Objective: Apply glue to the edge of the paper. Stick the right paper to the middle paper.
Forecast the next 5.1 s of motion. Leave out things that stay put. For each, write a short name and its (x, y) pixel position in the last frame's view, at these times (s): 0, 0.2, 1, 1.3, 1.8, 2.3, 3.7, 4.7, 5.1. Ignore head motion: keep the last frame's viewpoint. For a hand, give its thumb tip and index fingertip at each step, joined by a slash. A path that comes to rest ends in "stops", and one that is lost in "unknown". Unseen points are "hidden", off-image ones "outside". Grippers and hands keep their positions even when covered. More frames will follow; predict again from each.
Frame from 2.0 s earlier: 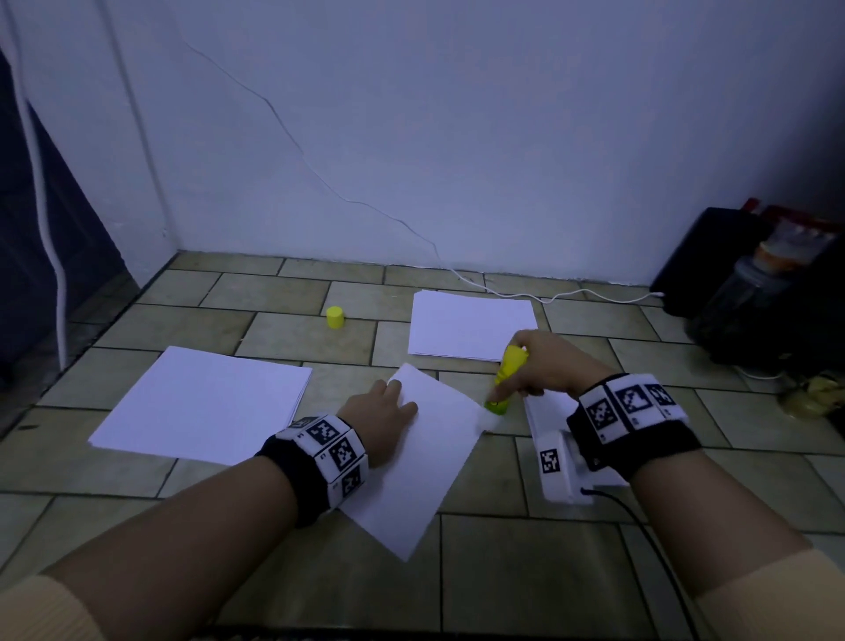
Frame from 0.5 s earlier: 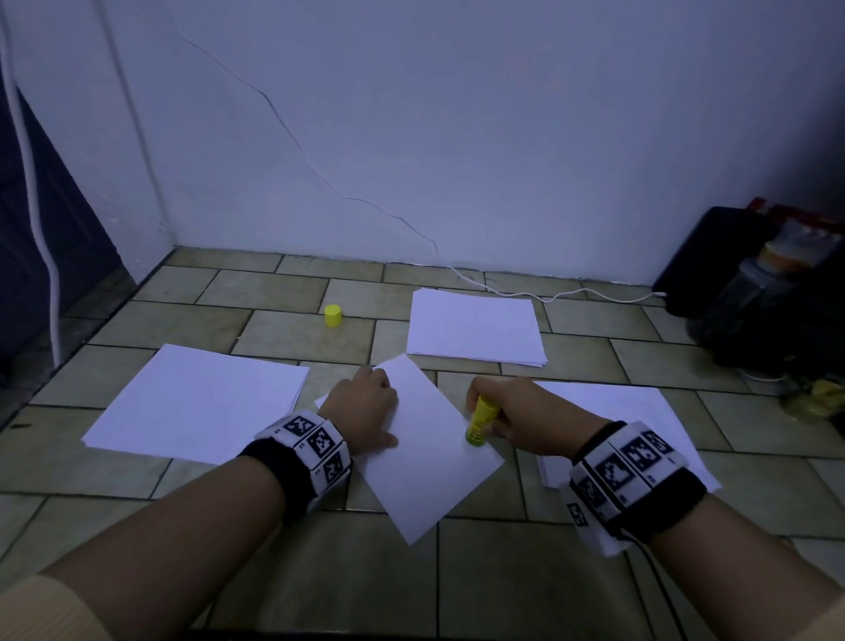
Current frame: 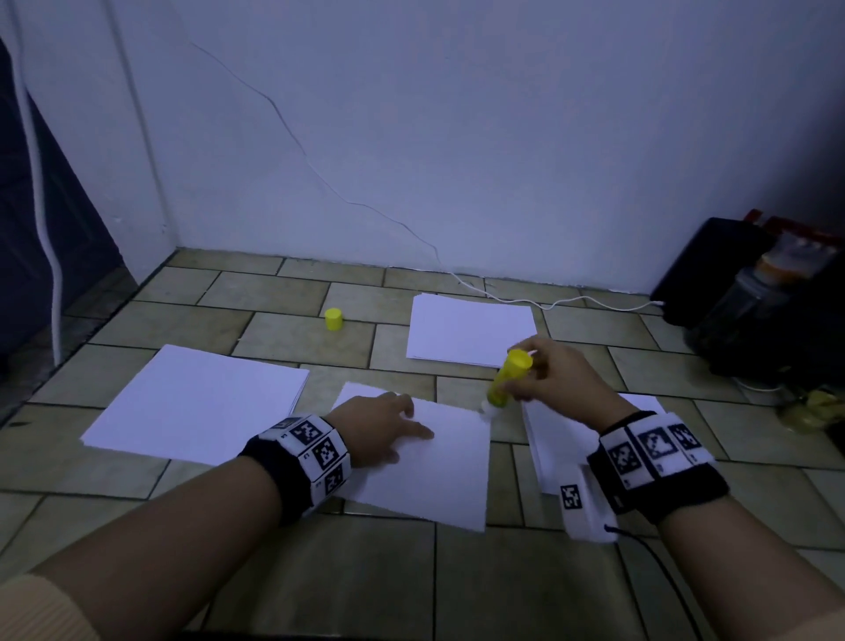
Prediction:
yellow glue stick: (506, 382) (493, 362) (487, 390) (507, 400) (482, 356) (407, 342) (486, 322) (365, 318) (364, 318)
white paper sheet: (412, 453) (409, 447) (417, 441) (423, 442) (412, 468) (427, 435) (429, 423) stops
left hand: (400, 449)/(436, 425) (416, 457)/(427, 408) (415, 457)/(426, 398) (416, 457)/(423, 404) (394, 426)/(397, 397) (381, 423)/(376, 389) (362, 432)/(366, 380) (363, 446)/(362, 387) (362, 446)/(361, 387)
right hand: (502, 386)/(509, 366) (489, 362)/(498, 359) (488, 393)/(494, 388) (497, 403)/(514, 400) (475, 352)/(491, 354) (402, 347)/(414, 342) (492, 321)/(496, 325) (358, 338)/(375, 310) (471, 382)/(488, 347)

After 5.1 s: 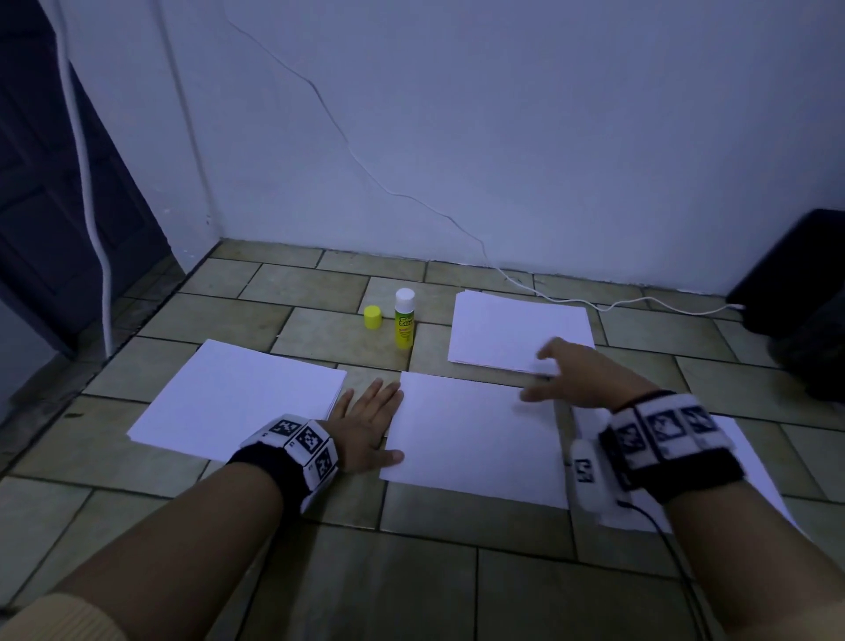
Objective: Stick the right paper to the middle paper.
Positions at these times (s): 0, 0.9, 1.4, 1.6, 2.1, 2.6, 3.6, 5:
white paper sheet: (706, 469) (682, 470) (696, 395) (557, 428) (475, 420) (473, 422) (473, 419) (490, 453)
left hand: (400, 455)/(399, 391) (399, 460)/(397, 391) (400, 462)/(397, 391) (401, 467)/(398, 393) (401, 468)/(399, 394) (403, 469)/(400, 394) (403, 469)/(400, 394) (397, 500)/(401, 387)
right hand: (519, 395)/(538, 355) (614, 504)/(640, 420) (676, 428)/(682, 345) (527, 430)/(537, 350) (448, 426)/(471, 385) (442, 434)/(473, 392) (447, 429)/(481, 393) (430, 442)/(453, 424)

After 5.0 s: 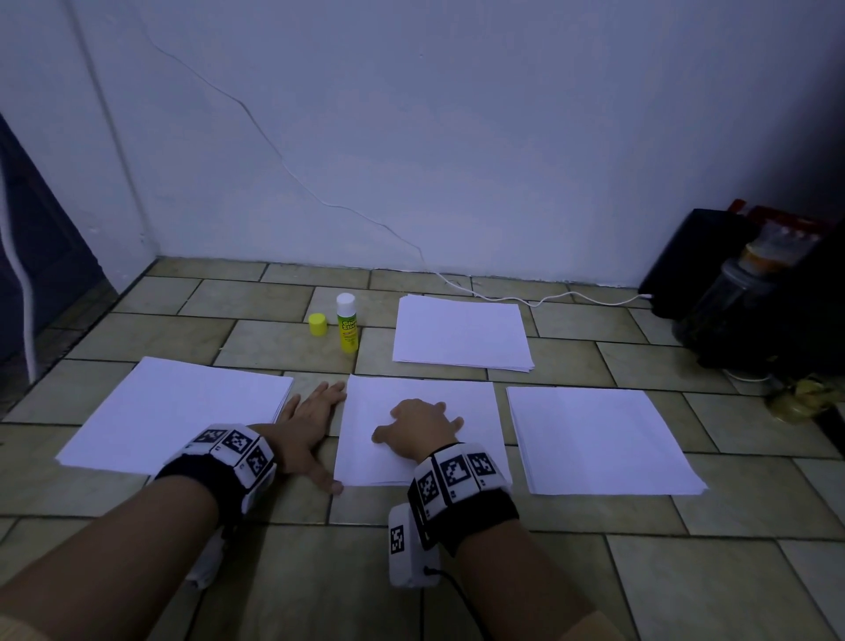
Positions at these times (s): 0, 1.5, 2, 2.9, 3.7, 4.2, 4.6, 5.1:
white paper sheet: (421, 431) (422, 431) (416, 433) (410, 474) (409, 466) (422, 464) (410, 480) (411, 440)
left hand: (344, 492)/(348, 388) (352, 477)/(356, 384) (352, 478)/(355, 386) (367, 437)/(382, 431) (367, 459)/(377, 384) (368, 462)/(374, 382) (363, 440)/(381, 401) (359, 467)/(341, 393)
right hand: (377, 436)/(400, 419) (377, 452)/(410, 402) (395, 464)/(411, 382) (406, 429)/(419, 400) (373, 453)/(384, 384) (437, 441)/(461, 394) (420, 433)/(416, 422) (348, 468)/(363, 404)

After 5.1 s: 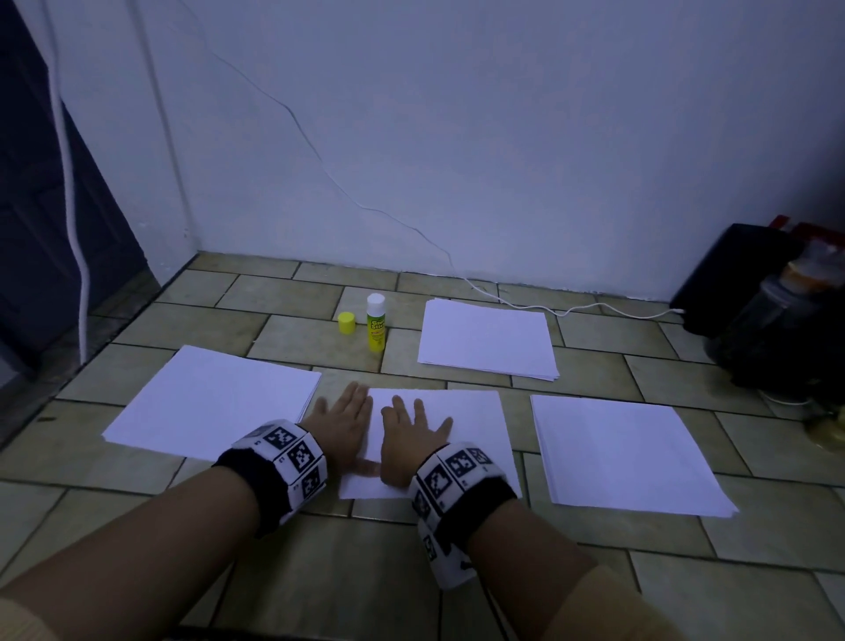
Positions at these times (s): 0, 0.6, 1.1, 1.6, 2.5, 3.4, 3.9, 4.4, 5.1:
white paper sheet: (433, 441) (429, 435) (423, 448) (413, 469) (435, 468) (434, 437) (435, 436) (436, 428) (490, 316)
left hand: (382, 464)/(367, 391) (391, 464)/(366, 390) (394, 414)/(382, 403) (391, 446)/(381, 387) (405, 437)/(371, 402) (380, 459)/(382, 395) (367, 481)/(376, 382) (383, 469)/(372, 382) (395, 444)/(367, 377)
right hand: (371, 464)/(388, 403) (479, 401)/(468, 382) (456, 423)/(457, 395) (379, 443)/(402, 394) (440, 441)/(454, 396) (478, 486)/(474, 392) (478, 485)/(501, 377) (484, 445)/(479, 419) (539, 336)/(532, 310)

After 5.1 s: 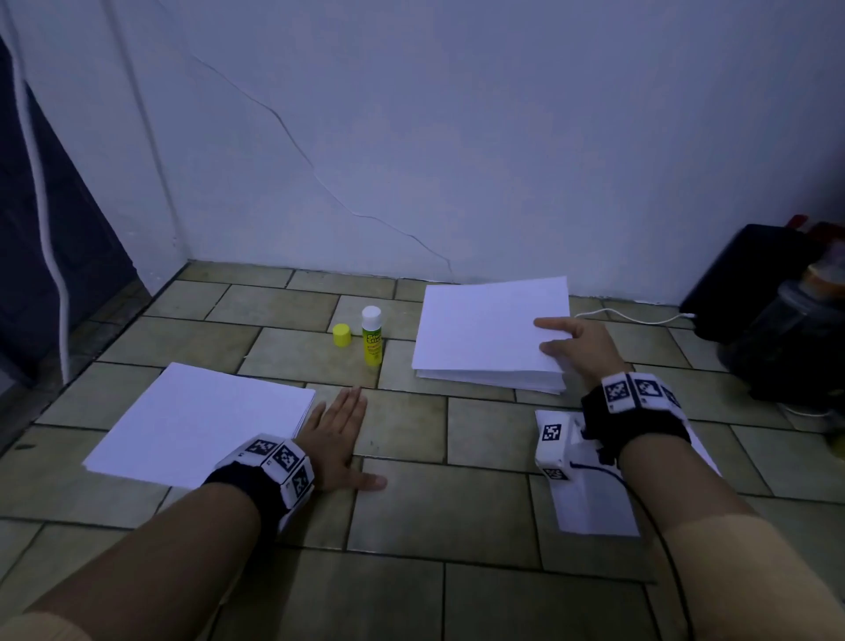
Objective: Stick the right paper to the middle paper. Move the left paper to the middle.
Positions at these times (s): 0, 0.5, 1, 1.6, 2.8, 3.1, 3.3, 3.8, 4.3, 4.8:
white paper sheet: (492, 328) (489, 343) (488, 343) (490, 346) (488, 357) stops
white paper sheet: (203, 423) (203, 423) (203, 423) (203, 423) (203, 423) (203, 428) (202, 427) (257, 408) (373, 456) (386, 457)
left hand: (391, 474)/(363, 394) (403, 485)/(363, 395) (398, 478)/(364, 397) (378, 484)/(363, 396) (353, 464)/(346, 407) (276, 473)/(246, 398) (269, 465)/(250, 399) (284, 401)/(296, 370) (438, 478)/(416, 465) (407, 495)/(435, 446)
right hand: (544, 348)/(536, 320) (536, 369)/(527, 344) (534, 379)/(525, 351) (541, 361)/(544, 342) (509, 537)/(565, 425) (508, 536)/(566, 425) (510, 537)/(565, 425) (508, 537)/(563, 425) (534, 432)/(557, 421) (514, 364)/(526, 378)

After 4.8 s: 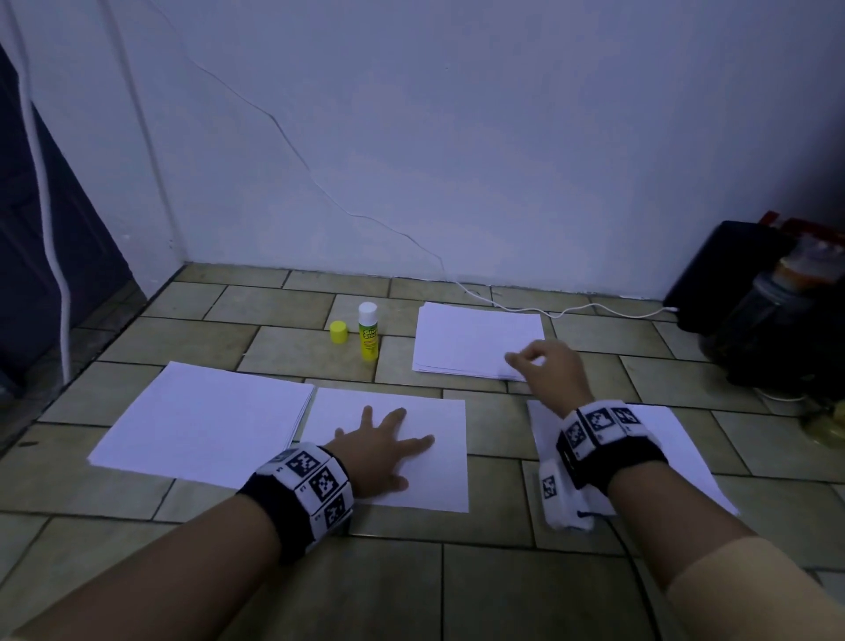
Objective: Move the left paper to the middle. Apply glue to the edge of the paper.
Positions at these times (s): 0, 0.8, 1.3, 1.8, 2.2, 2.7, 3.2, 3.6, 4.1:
yellow glue stick: (368, 332) (372, 333) (467, 360) (459, 385) (485, 442) (498, 365) (422, 362) (447, 399) (521, 444)
white paper sheet: (384, 447) (383, 447) (401, 443) (403, 447) (404, 446) (414, 467) (417, 466) (425, 463) (426, 465)
left hand: (405, 482)/(431, 436) (404, 482)/(431, 441) (437, 472)/(443, 421) (439, 475)/(410, 426) (413, 441)/(405, 422) (385, 484)/(419, 424) (419, 493)/(408, 435) (415, 474)/(407, 427) (412, 475)/(451, 422)
right hand: (506, 355)/(518, 369) (364, 333)/(382, 337) (464, 368)/(467, 348) (459, 386)/(458, 371) (481, 448)/(476, 426) (493, 373)/(497, 358) (420, 374)/(417, 355) (448, 402)/(441, 385) (518, 462)/(509, 439)

